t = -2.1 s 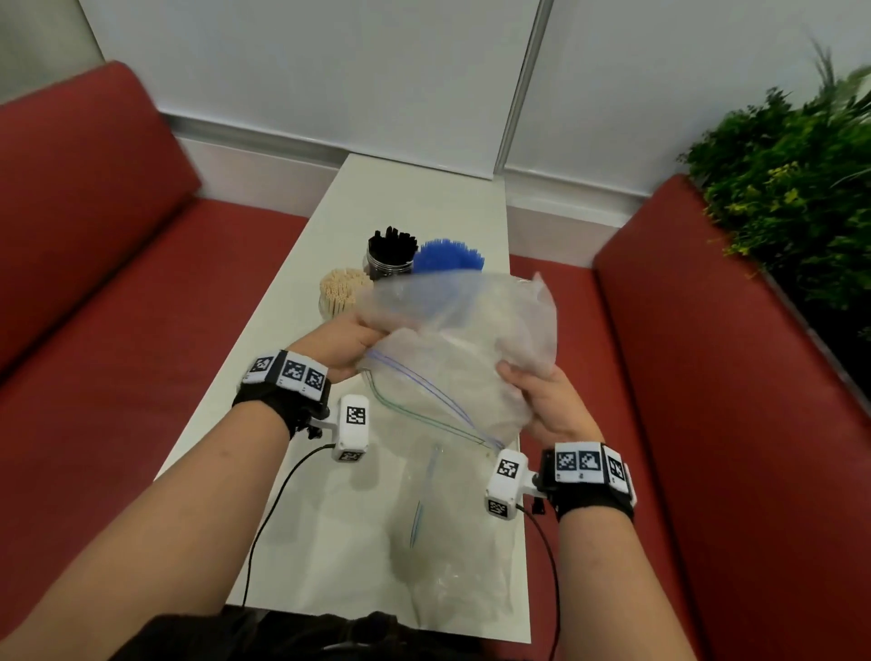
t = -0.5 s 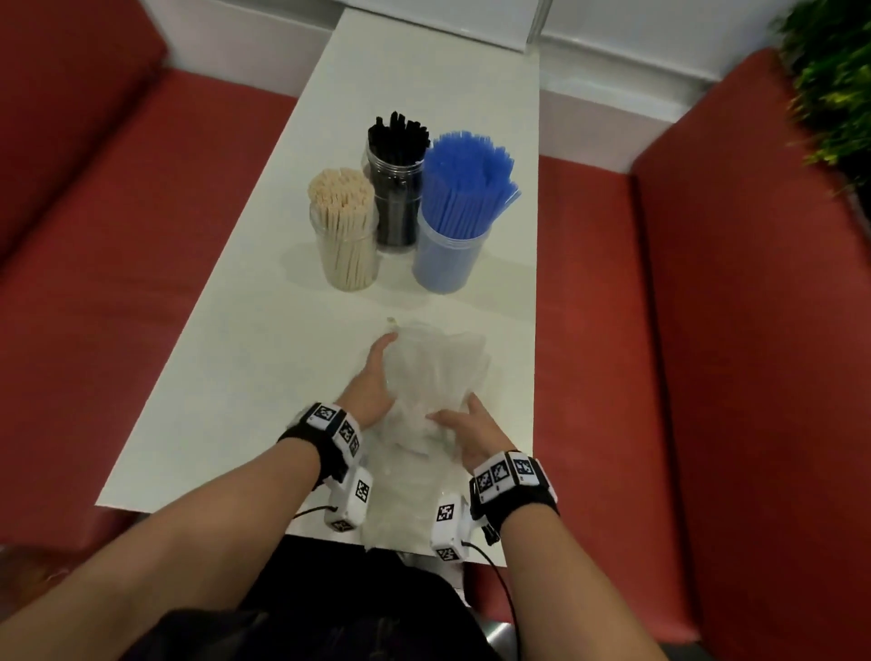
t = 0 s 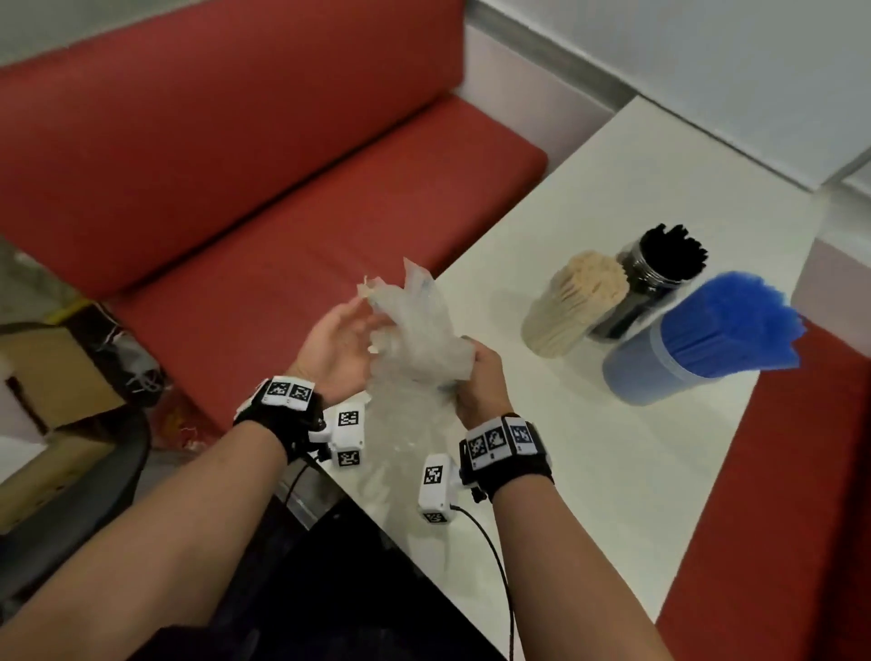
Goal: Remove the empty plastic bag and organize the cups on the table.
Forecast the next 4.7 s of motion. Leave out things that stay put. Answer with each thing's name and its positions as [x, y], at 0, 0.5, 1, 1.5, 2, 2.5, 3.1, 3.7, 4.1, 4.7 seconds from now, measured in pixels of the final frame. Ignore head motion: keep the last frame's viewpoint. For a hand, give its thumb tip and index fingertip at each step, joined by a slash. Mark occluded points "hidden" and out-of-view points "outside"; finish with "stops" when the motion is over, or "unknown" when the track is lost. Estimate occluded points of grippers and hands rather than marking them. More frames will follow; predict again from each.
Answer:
clear plastic zip bag: [412, 361] [257, 282] [262, 313] [322, 407] hidden hidden hidden hidden hidden hidden
clear cup of wooden sticks: [573, 304] [573, 304] [573, 304] [573, 304] [573, 304] [573, 304] [586, 300] [582, 233] [615, 209] [613, 204]
clear jar of black straws: [648, 281] [648, 281] [648, 281] [648, 281] [648, 281] [648, 281] [648, 281] [648, 281] [648, 281] [660, 260]
cup of blue straws: [701, 339] [701, 339] [701, 339] [701, 339] [701, 339] [701, 339] [699, 340] [744, 300] [754, 266] [753, 264]
left hand: [367, 297]/[390, 309] [239, 282]/[249, 277] [263, 319]/[264, 312] [312, 417]/[315, 409] [299, 387]/[306, 393] [457, 276]/[467, 278] [614, 334]/[592, 237] [605, 239]/[587, 177] [631, 212]/[625, 158] [617, 290]/[609, 249]
right hand: [440, 361]/[442, 361] [257, 268]/[236, 265] [281, 313]/[261, 302] [336, 411]/[333, 396] [308, 374]/[314, 364] [458, 270]/[452, 267] [663, 361]/[731, 374] [698, 306]/[761, 305] [713, 274]/[772, 272] [615, 298]/[668, 281]

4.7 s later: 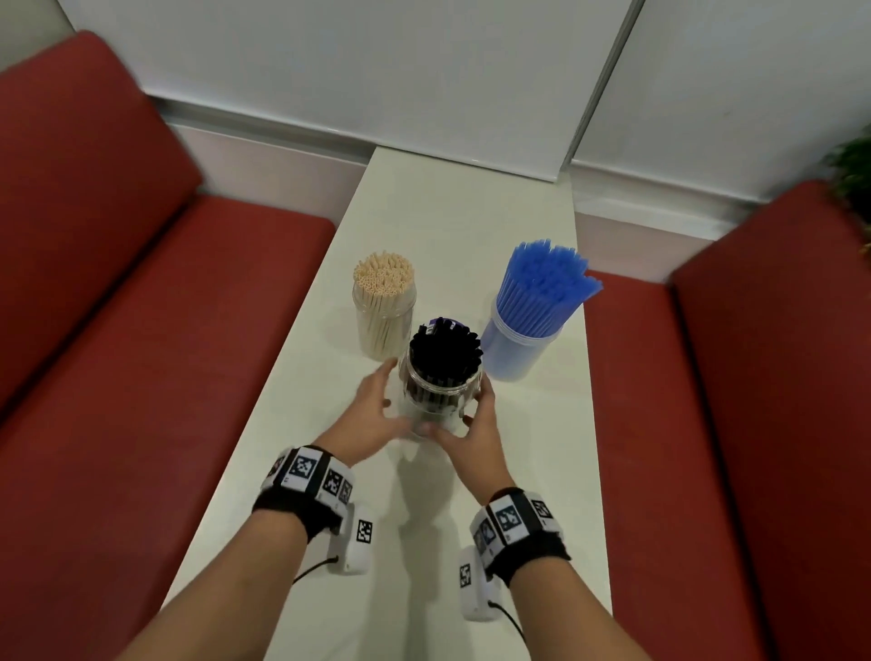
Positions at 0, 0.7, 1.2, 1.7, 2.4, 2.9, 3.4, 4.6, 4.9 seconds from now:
clear cup of wooden sticks: [384, 305] [384, 305] [384, 305] [384, 305] [384, 305] [384, 305] [384, 305] [384, 305] [361, 281]
clear jar of black straws: [441, 375] [475, 278] [475, 278] [475, 278] [475, 278] [475, 278] [445, 287] [464, 291] [464, 291]
cup of blue straws: [535, 311] [535, 311] [544, 294] [543, 305] stops
left hand: [419, 416]/[397, 360] [471, 351]/[457, 370] [562, 246]/[536, 231] [553, 215]/[542, 191] [568, 259]/[564, 229] [455, 282]/[452, 245] [455, 322]/[427, 284] [390, 345]/[351, 320] [351, 267]/[371, 261]
right hand: [423, 423]/[468, 371] [490, 386]/[495, 379] [508, 317]/[570, 266] [535, 305]/[623, 257] [569, 284]/[584, 250] [527, 288]/[543, 249] [433, 277]/[442, 277] [361, 277]/[383, 222] [342, 275]/[352, 257]

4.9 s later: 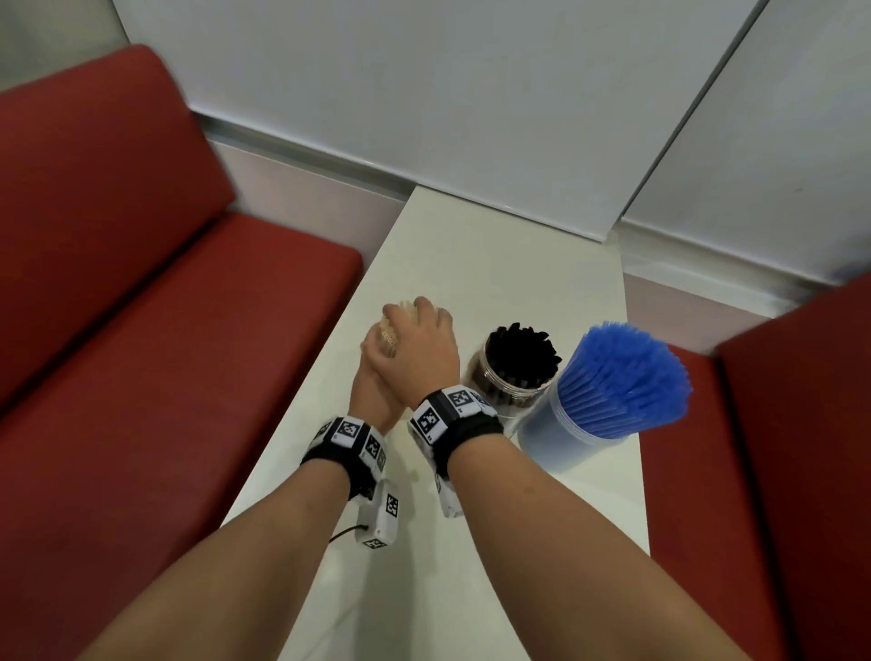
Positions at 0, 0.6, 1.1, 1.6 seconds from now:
clear cup of wooden sticks: [391, 338] [399, 342] [406, 344] [427, 362]
left hand: [385, 330]/[407, 323] [431, 352]/[428, 330] [424, 373]/[412, 329] [436, 402]/[399, 340]
right hand: [373, 338]/[386, 316] [387, 321]/[393, 295] [404, 334]/[432, 293] [553, 480]/[611, 470]

